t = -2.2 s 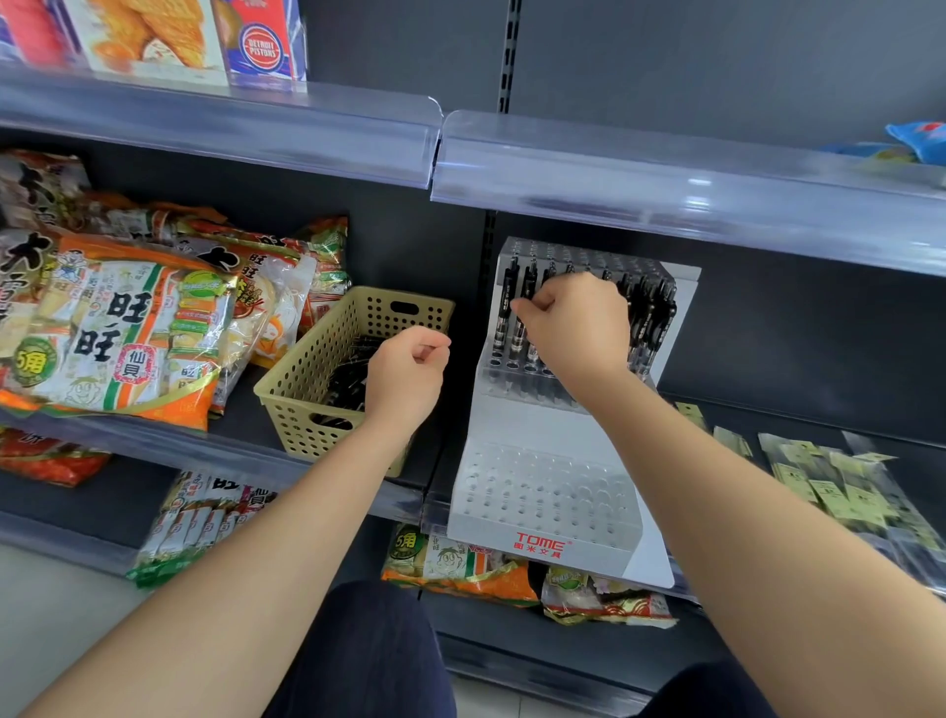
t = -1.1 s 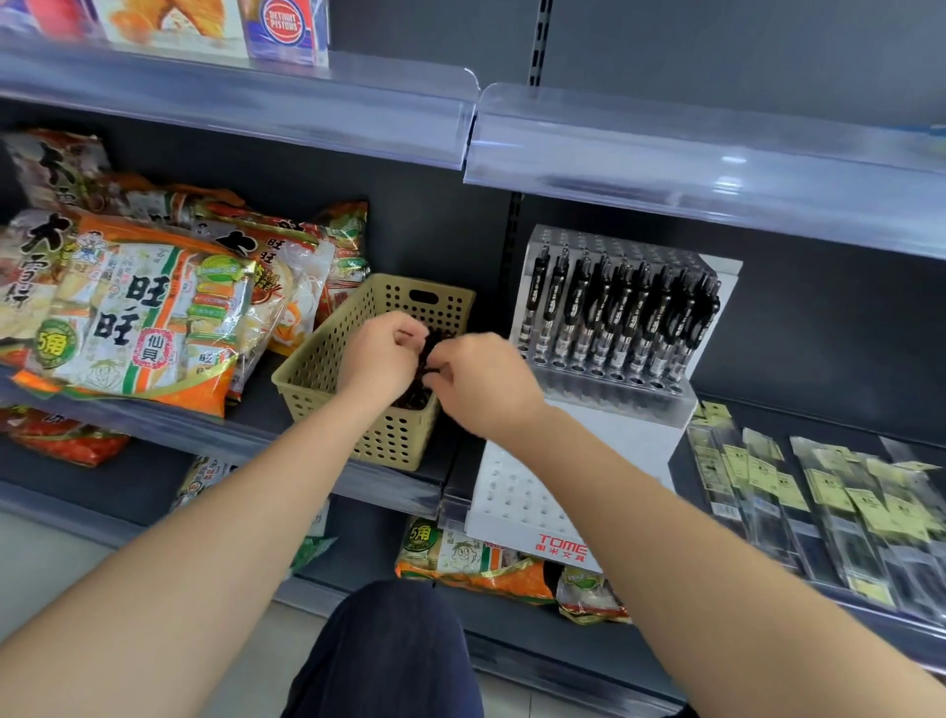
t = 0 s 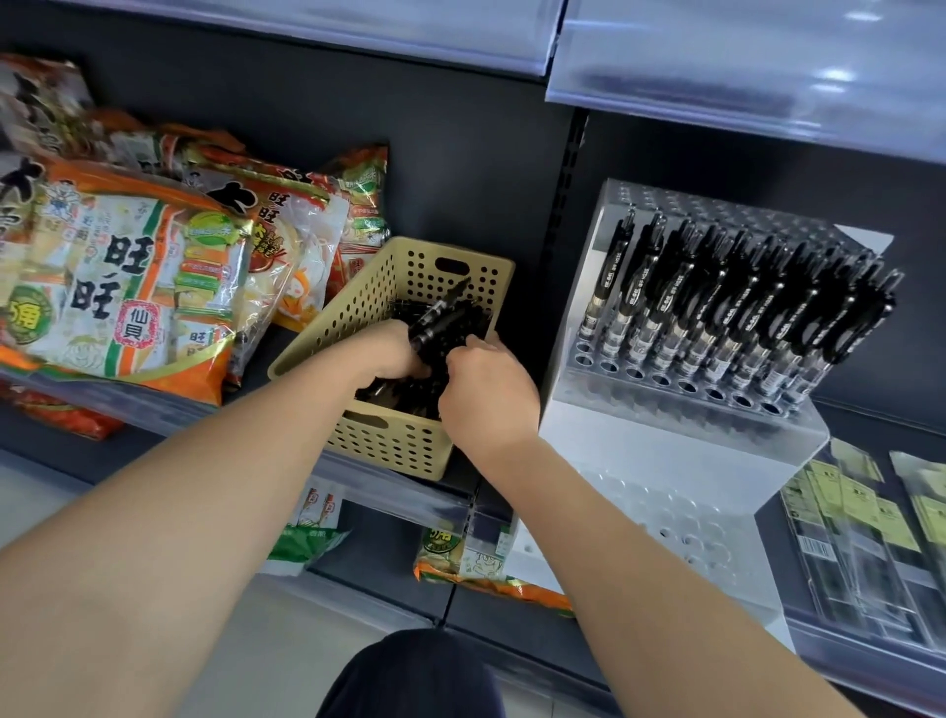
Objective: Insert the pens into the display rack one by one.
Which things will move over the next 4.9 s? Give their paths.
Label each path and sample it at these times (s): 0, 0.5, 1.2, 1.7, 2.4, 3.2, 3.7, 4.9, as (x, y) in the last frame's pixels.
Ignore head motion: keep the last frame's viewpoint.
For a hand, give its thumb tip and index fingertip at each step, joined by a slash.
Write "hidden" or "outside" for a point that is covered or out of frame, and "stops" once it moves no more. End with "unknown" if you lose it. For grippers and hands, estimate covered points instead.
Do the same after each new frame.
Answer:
bunch of black gel pens: (432, 323) (410, 271) (379, 304) (397, 267) (409, 305) (398, 279) (380, 285) (413, 270)
left hand: (429, 375)/(414, 370) (422, 316)/(407, 315) (402, 309)/(416, 270) (395, 287)/(340, 150) (427, 264)/(440, 265) (409, 251)/(429, 259) (372, 254)/(400, 257) (440, 250)/(446, 249)
right hand: (465, 379)/(454, 380) (464, 382)/(453, 387) (414, 319)/(427, 297) (425, 301)/(440, 314) (426, 309)/(422, 325) (427, 320)/(436, 322) (425, 348)/(451, 330) (510, 242)/(526, 226)

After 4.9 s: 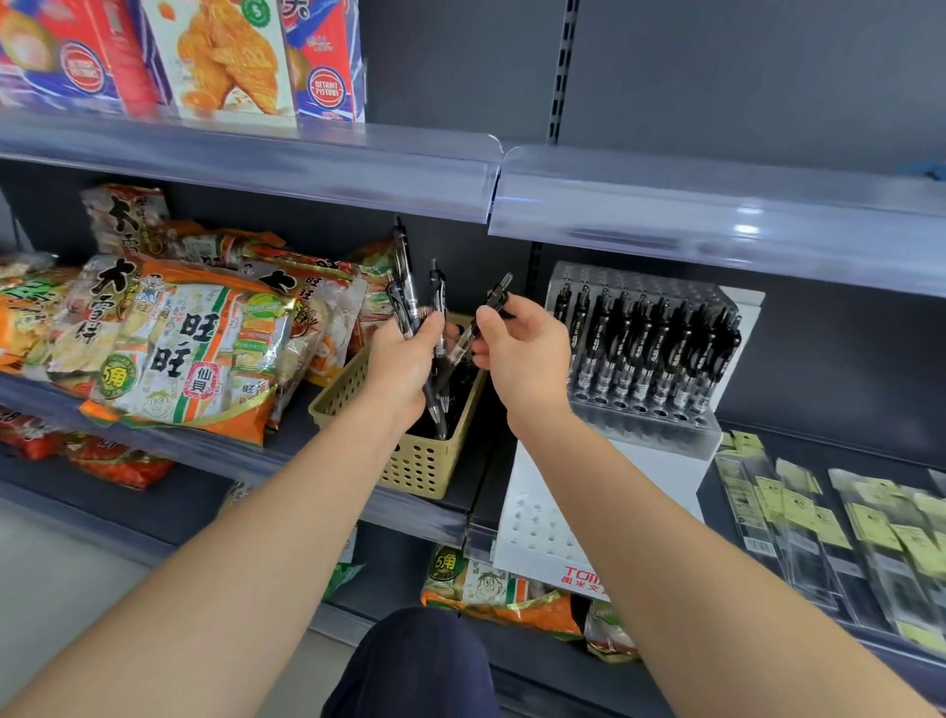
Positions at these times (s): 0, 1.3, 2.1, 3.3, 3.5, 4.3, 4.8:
bunch of black gel pens: (418, 329) (487, 412) (483, 401) (506, 401) (503, 404) (495, 429) (491, 423)
black gel pen: (473, 332) (576, 313) (558, 339) (561, 331) stops
black gel pen: hidden hidden hidden (528, 397) (537, 385) (566, 326) (556, 340)
left hand: (437, 315)/(441, 314) (505, 367)/(510, 383) (499, 360)/(506, 378) (529, 366)/(543, 385) (527, 366)/(541, 380) (509, 411)/(512, 402) (503, 396)/(508, 397)
right hand: (483, 307)/(496, 296) (574, 277)/(578, 292) (552, 311)/(568, 347) (533, 345)/(541, 367) (556, 342)/(556, 359) (577, 293)/(578, 318) (556, 331)/(577, 370)

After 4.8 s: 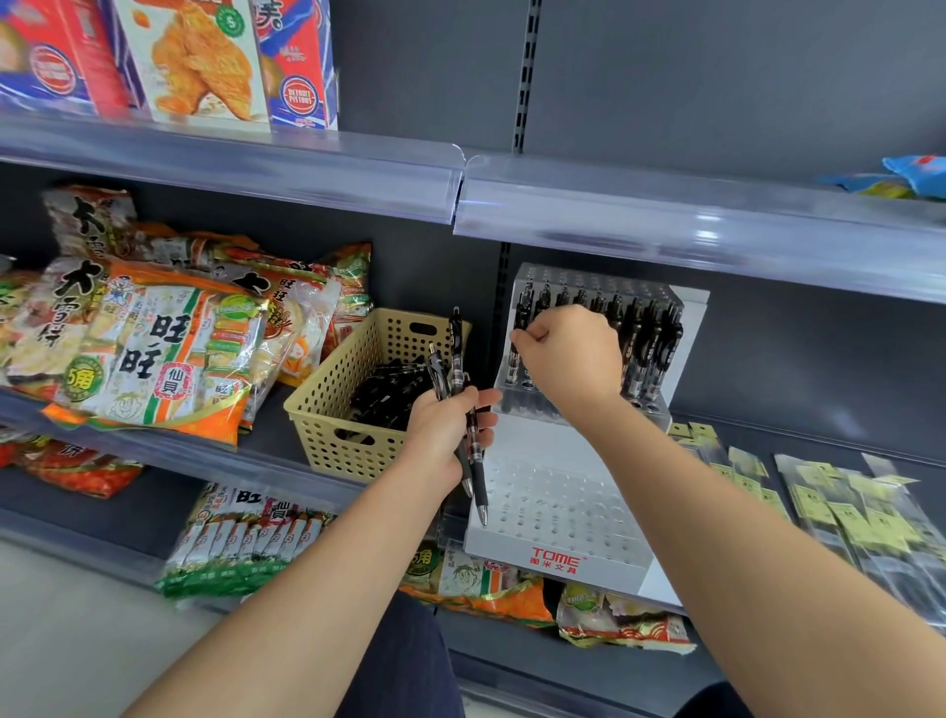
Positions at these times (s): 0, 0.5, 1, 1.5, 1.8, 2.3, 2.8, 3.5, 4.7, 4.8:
bunch of black gel pens: (461, 415) (464, 410) (480, 437) (489, 446) (489, 443) (472, 433) (472, 423) (498, 411) hidden hidden
black gel pen: (520, 335) (522, 335) (530, 334) (538, 333) stops
black gel pen: hidden hidden (500, 377) (553, 325) (565, 318) (543, 333) (539, 335) (567, 337) stops
black gel pen: hidden hidden hidden hidden hidden hidden hidden (524, 410) (583, 318) (580, 319)
left hand: (473, 389)/(477, 390) (478, 382)/(485, 379) (509, 397)/(522, 396) (518, 407)/(523, 392) (514, 405)/(520, 394) (489, 389)/(492, 384) (486, 377)/(490, 364) (518, 360)/(526, 375) (517, 368)/(521, 391) (507, 377)/(512, 397)
right hand: (521, 326)/(540, 361) (514, 326)/(530, 354) (498, 315)/(507, 347) (562, 269)/(560, 310) (567, 278)/(583, 331) (538, 302)/(566, 348) (527, 325)/(558, 362) (526, 381)/(519, 381) (581, 285)/(592, 306) (576, 283)/(586, 304)

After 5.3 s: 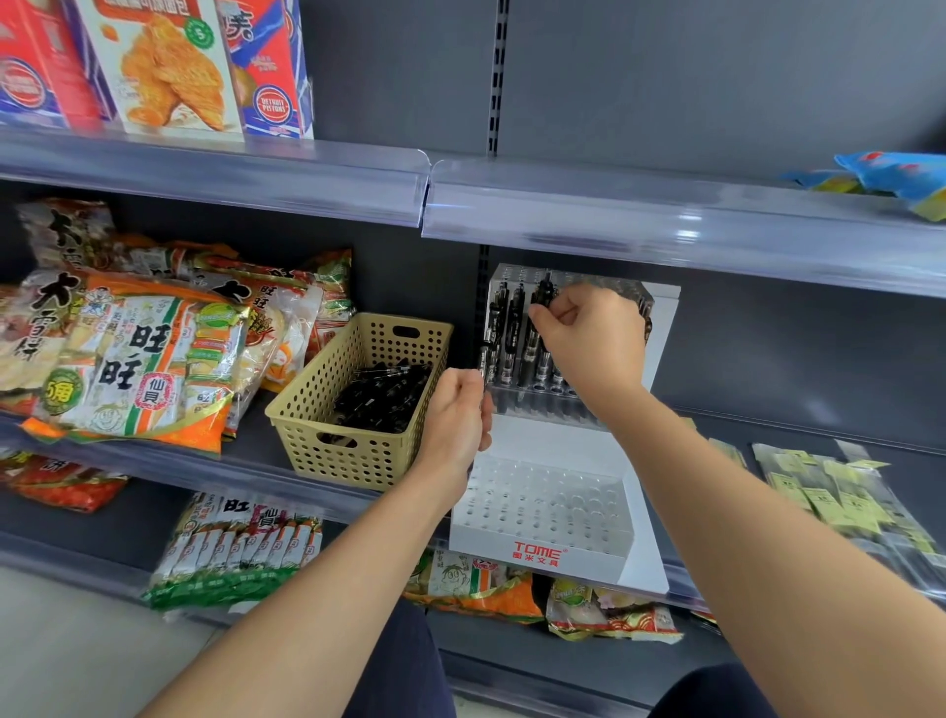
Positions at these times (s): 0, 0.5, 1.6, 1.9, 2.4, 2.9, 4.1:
black gel pen: (482, 403) (482, 402) (518, 395) (571, 321) (554, 327) (549, 338) hidden
left hand: (472, 374)/(488, 390) (472, 372)/(489, 386) (506, 372)/(519, 374) (489, 385)/(504, 388) (472, 400)/(487, 403) (474, 396)/(484, 399) (365, 400)/(365, 387)
right hand: (535, 300)/(548, 321) (524, 320)/(546, 351) (527, 325)/(541, 354) (575, 271)/(581, 296) (558, 286)/(563, 315) (549, 320)/(565, 349) (414, 412)/(407, 418)

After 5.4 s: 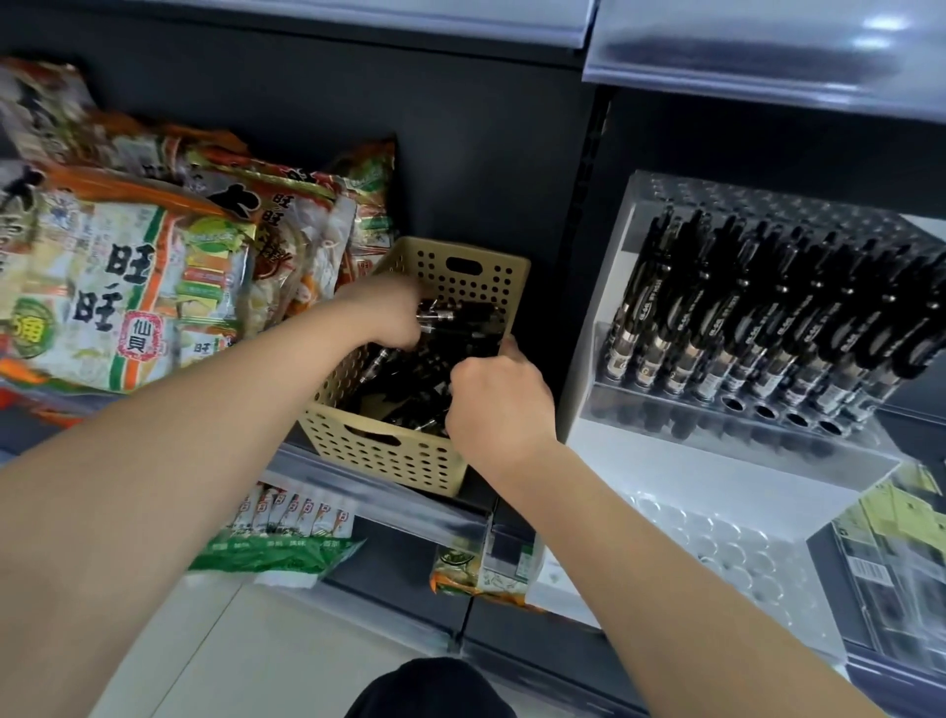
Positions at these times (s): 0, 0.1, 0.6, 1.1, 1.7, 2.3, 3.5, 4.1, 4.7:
handful of black gel pens: (421, 318) (427, 305) (419, 308) (406, 350) (429, 351) (418, 314) (372, 304) (389, 307) (392, 288)
black gel pen: hidden hidden hidden hidden hidden (488, 277) (522, 244) (429, 340) hidden
left hand: (406, 339)/(419, 303) (404, 331)/(420, 284) (394, 297)/(433, 284) (397, 365)/(387, 354) (429, 391)/(423, 356) (459, 331)/(438, 306) (404, 306)/(416, 278) (431, 281)/(433, 291) (429, 259)/(427, 256)
right hand: (475, 391)/(462, 392) (476, 391)/(461, 392) (473, 392)/(459, 393) (461, 388)/(457, 389) (467, 387)/(454, 383) (465, 392)/(456, 390) (486, 243)/(483, 243) (409, 334)/(407, 293) (486, 281)/(458, 310)

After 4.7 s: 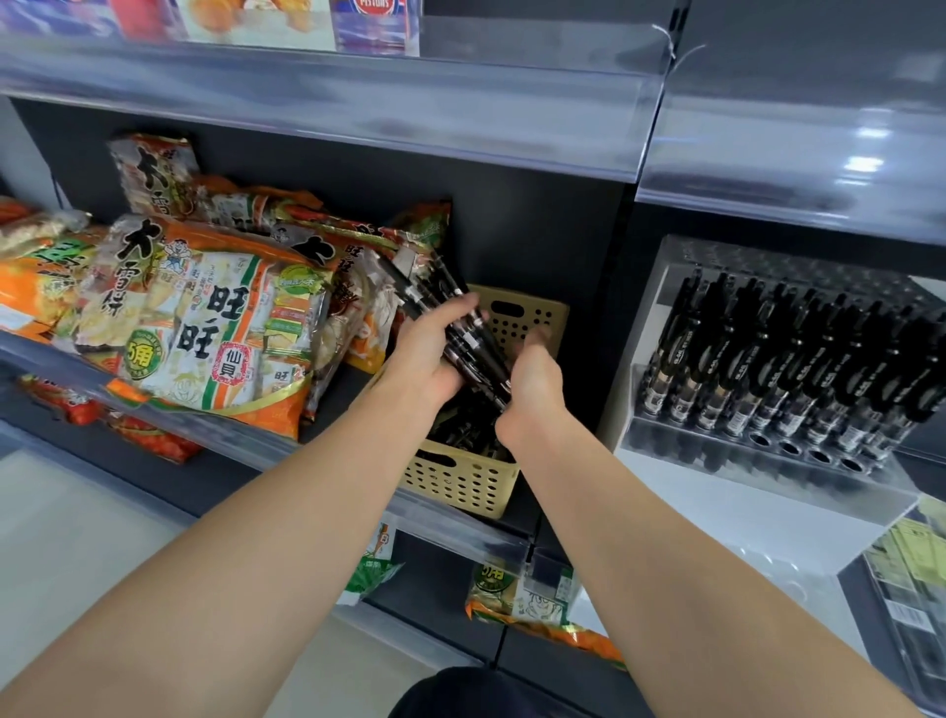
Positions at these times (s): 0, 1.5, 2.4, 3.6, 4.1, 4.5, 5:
handful of black gel pens: (451, 329) (457, 340) (447, 332) (459, 340) (467, 334) (460, 327) (481, 347)
left hand: (485, 305)/(482, 302) (479, 319)/(508, 306) (476, 308)/(473, 305) (490, 320)/(469, 307) (501, 309)/(490, 299) (502, 314)/(488, 315) (518, 322)/(506, 319)
right hand: (534, 325)/(505, 348) (442, 352)/(448, 365) (501, 334)/(490, 335) (513, 295)/(524, 287) (511, 302)/(506, 279) (514, 320)/(489, 298) (519, 291)/(512, 300)

